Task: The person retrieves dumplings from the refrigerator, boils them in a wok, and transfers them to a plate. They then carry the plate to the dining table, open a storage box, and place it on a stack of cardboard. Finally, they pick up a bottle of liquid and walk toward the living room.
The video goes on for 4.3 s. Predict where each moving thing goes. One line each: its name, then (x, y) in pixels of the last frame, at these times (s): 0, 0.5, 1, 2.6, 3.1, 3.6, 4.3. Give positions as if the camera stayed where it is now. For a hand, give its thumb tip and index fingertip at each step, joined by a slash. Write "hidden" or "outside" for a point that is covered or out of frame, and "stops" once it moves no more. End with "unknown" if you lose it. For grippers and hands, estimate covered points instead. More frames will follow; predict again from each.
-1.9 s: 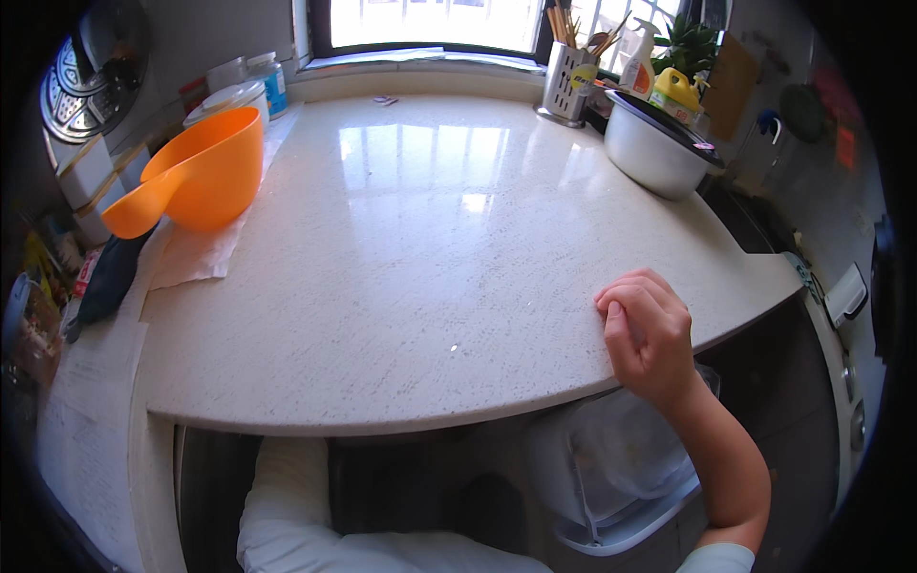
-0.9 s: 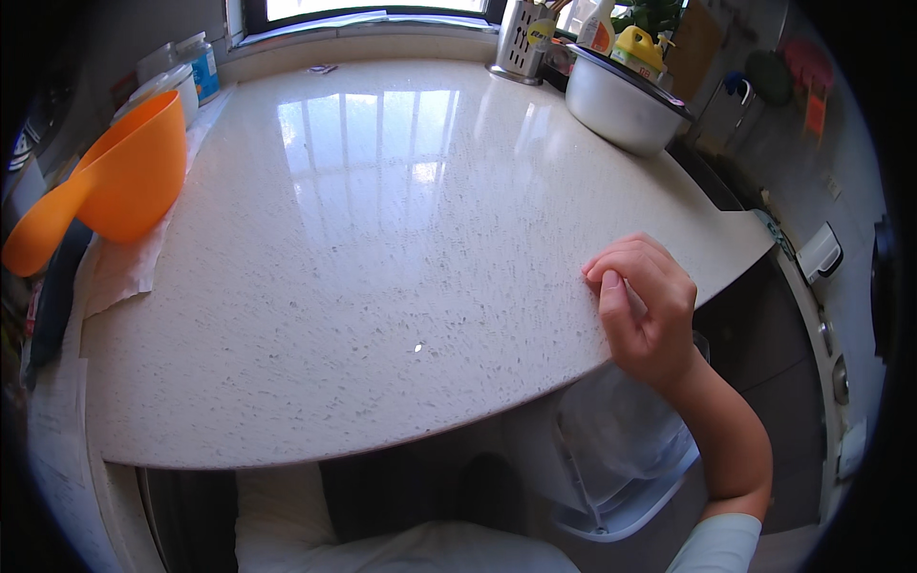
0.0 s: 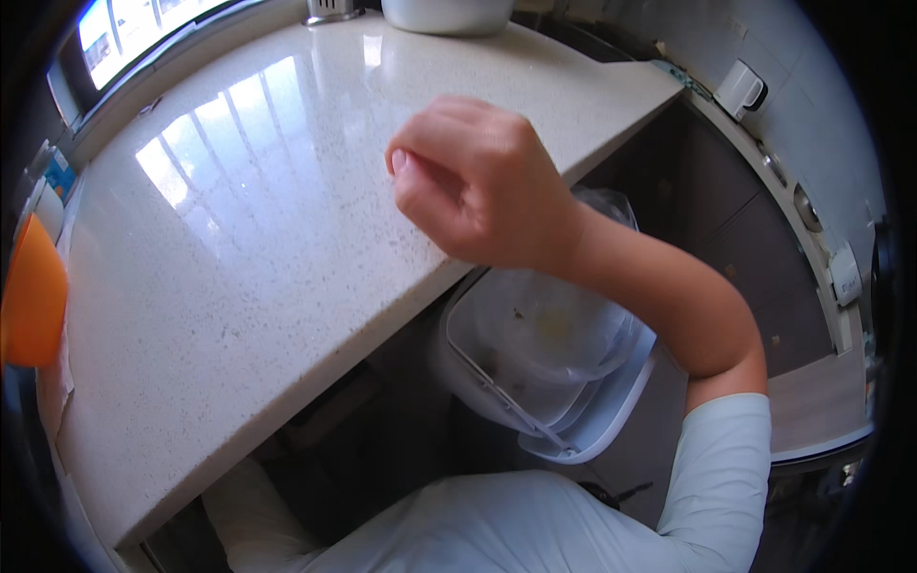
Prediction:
left hand: (144, 258)/(128, 248) (133, 269)/(118, 262) (131, 359)/(132, 328) outside outside outside unknown
right hand: (412, 161)/(428, 175) (424, 164)/(423, 175) (402, 165)/(399, 172) (543, 468)/(537, 460) unknown

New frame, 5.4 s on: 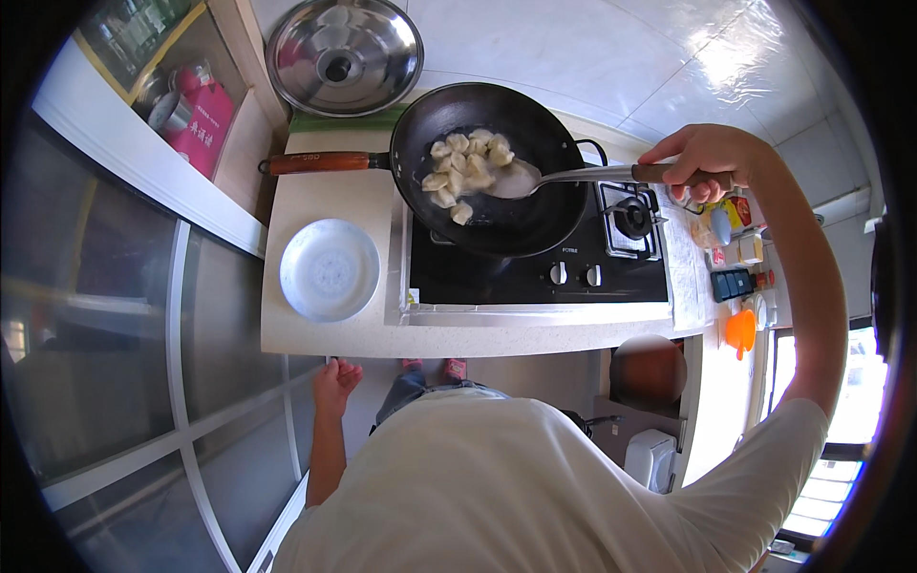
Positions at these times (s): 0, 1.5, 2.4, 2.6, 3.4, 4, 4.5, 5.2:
metal spatula with wooden handle: (595, 175) (553, 159) (585, 213) (560, 230) (547, 164) (522, 107) (508, 89) (525, 86)
scoop of boiled dumplings: hidden hidden hidden hidden (472, 131) (446, 118) (437, 117) (453, 115)
left hand: (333, 357)/(342, 362) (360, 369)/(364, 364) (363, 371)/(366, 369) (359, 389)/(362, 387) (359, 404)/(362, 401) (364, 409)/(366, 407) (349, 354)/(352, 356) (337, 322)/(334, 308)
right hand: (678, 183)/(648, 169) (660, 201)/(615, 173) (680, 240)/(655, 212) (642, 273)/(619, 240) (605, 206)/(595, 178) (572, 82)/(558, 90) (558, 44)/(549, 56) (557, 47)/(546, 57)

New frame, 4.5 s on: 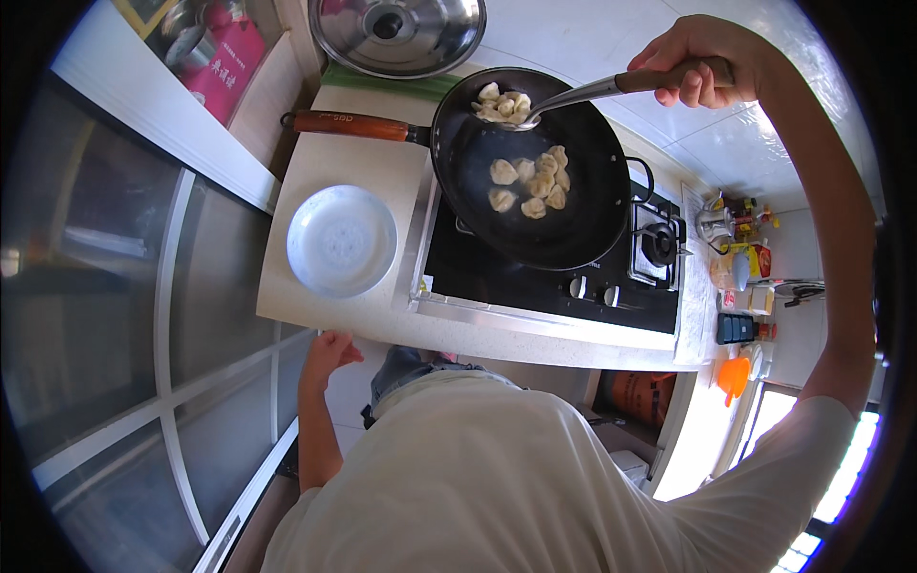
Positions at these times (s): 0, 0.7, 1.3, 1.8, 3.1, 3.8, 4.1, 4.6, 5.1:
metal spatula with wooden handle: (585, 93) (602, 94) (562, 191) (563, 193) (617, 278) (671, 233) (683, 227) (653, 240) (585, 214)
pale blue-white plate: (341, 241) (348, 238) (334, 244) (358, 296) (498, 174) (428, 232) (376, 274) (333, 272) (321, 274)
scoop of boiled dumplings: (502, 105) (517, 106) (497, 108) (500, 107) (495, 154) (426, 242) (373, 289) (332, 286) (324, 288)
left hand: (348, 330)/(351, 331) (340, 295)/(340, 279) (338, 293)/(332, 276) (329, 354)/(324, 322) (460, 228)/(455, 190) (362, 299)/(360, 253) (324, 336)/(324, 299) (311, 346)/(305, 304) (297, 346)/(296, 314)
right hand: (656, 65)/(639, 72) (651, 66)/(633, 71) (602, 270)/(601, 241) (596, 270)/(595, 241) (668, 417)/(680, 385) (702, 364)/(709, 317) (736, 296)/(726, 250) (722, 290)/(704, 252) (619, 292)/(620, 258)

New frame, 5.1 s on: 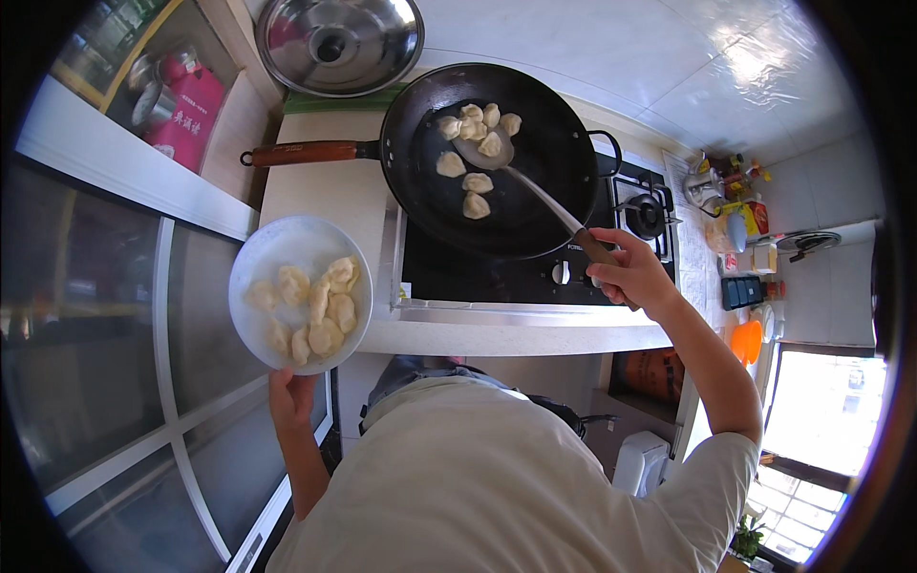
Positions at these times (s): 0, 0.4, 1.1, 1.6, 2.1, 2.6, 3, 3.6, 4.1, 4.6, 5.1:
metal spatula with wooden handle: (545, 198) (548, 202) (624, 179) (622, 205) (565, 176) (538, 177) (530, 185) (522, 188) (519, 180) (530, 185) (557, 241)
pale blue-white plate: (299, 295) (307, 296) (316, 290) (322, 286) (326, 282) (328, 280) stops
scoop of boiled dumplings: (307, 308) (314, 308) (322, 301) (327, 297) (329, 294) (330, 292) stops
left hand: (286, 365)/(285, 336) (303, 357)/(291, 329) unknown
right hand: (592, 273)/(590, 237) (598, 277)/(596, 239) (716, 245)/(693, 202) (726, 229)/(696, 197) (676, 268)/(650, 220) (654, 263)/(619, 216) (646, 261)/(607, 216) (653, 264)/(615, 224) (639, 248)/(597, 214) (636, 264)/(606, 231) (665, 324)/(642, 294)

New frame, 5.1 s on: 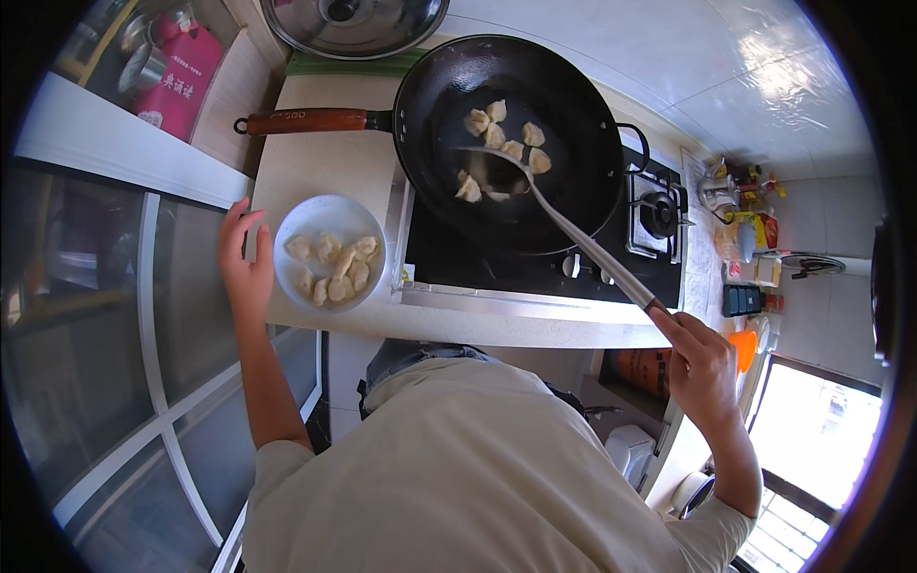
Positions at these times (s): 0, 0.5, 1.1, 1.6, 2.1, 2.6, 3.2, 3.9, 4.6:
metal spatula with wooden handle: (580, 241) (648, 226) (558, 212) (583, 128) (583, 64) (569, 51) (562, 34) (544, 168) (456, 296)
scoop of boiled dumplings: (332, 266) (332, 266) (332, 266) (332, 266) (332, 266) (332, 268) (333, 263) (338, 265) (344, 288)
scoop of boiled dumplings: hidden hidden (480, 117) (495, 84) (475, 74) (469, 71) (482, 65) (477, 91) (330, 258)
left hand: (260, 229)/(258, 213) (254, 297)/(258, 286) (311, 331)/(314, 321) (317, 326)/(315, 324) (324, 329)/(318, 320) (336, 319)/(320, 290) (340, 306)/(319, 282) (336, 307)/(315, 278) (335, 331)/(306, 291)
right hand: (680, 342)/(662, 311) (740, 277)/(718, 237) (611, 299)/(608, 255) (657, 177)/(644, 147) (676, 48)/(655, 46) (662, 17)/(646, 24) outside/(619, 13) (586, 258)/(588, 223) (585, 392)/(575, 360)

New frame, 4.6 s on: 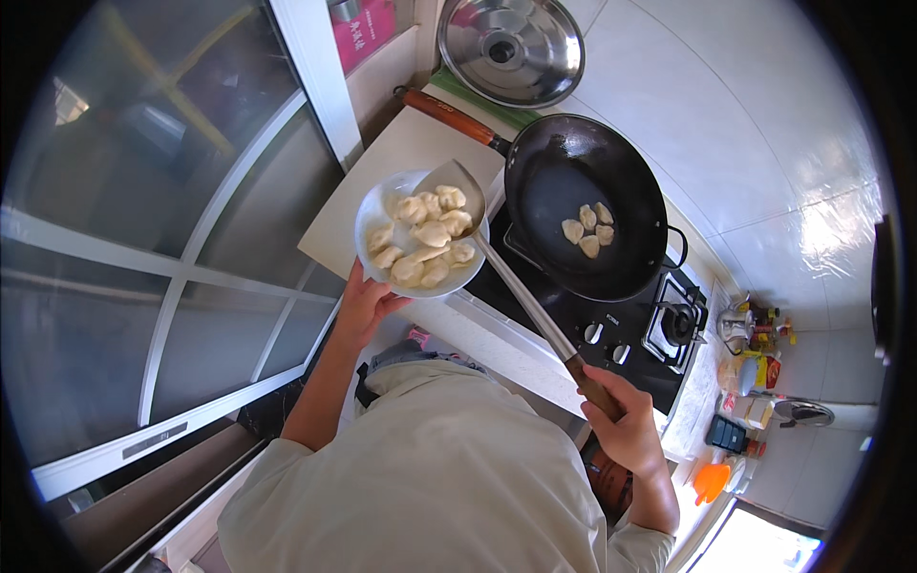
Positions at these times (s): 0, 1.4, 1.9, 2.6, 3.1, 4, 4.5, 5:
metal spatula with wooden handle: (516, 286) (699, 275) (625, 299) (621, 260) (655, 216) (664, 136) (662, 124) (624, 227)
pale blue-white plate: (421, 235) (401, 243) (400, 240) (396, 240) (393, 244) (399, 248) (401, 250) (410, 243)
scoop of boiled dumplings: (417, 254) (397, 257) (394, 253) (390, 253) (388, 259) (394, 263) (397, 265) (407, 257)
scoop of boiled dumplings: (434, 212) (405, 221) (409, 218) (405, 217) (398, 221) (403, 225) (405, 228) (418, 220)
scoop of boiled dumplings: (595, 228) (595, 228) (595, 228) (597, 192) (594, 170) (592, 156) (588, 155) (585, 150)
left hand: (388, 286)/(377, 245) (369, 297)/(360, 260) (364, 293)/(359, 257) (362, 292)/(355, 256) (360, 298)/(349, 262) (366, 301)/(356, 265) (369, 302)/(361, 268) (372, 292)/(367, 258)
right hand: (590, 406)/(592, 373) (763, 288)/(742, 279) (633, 363)/(637, 338) (623, 317)/(628, 296) (689, 250)/(681, 238) (706, 118)/(697, 131) (707, 102)/(695, 111) (642, 299)/(645, 276)

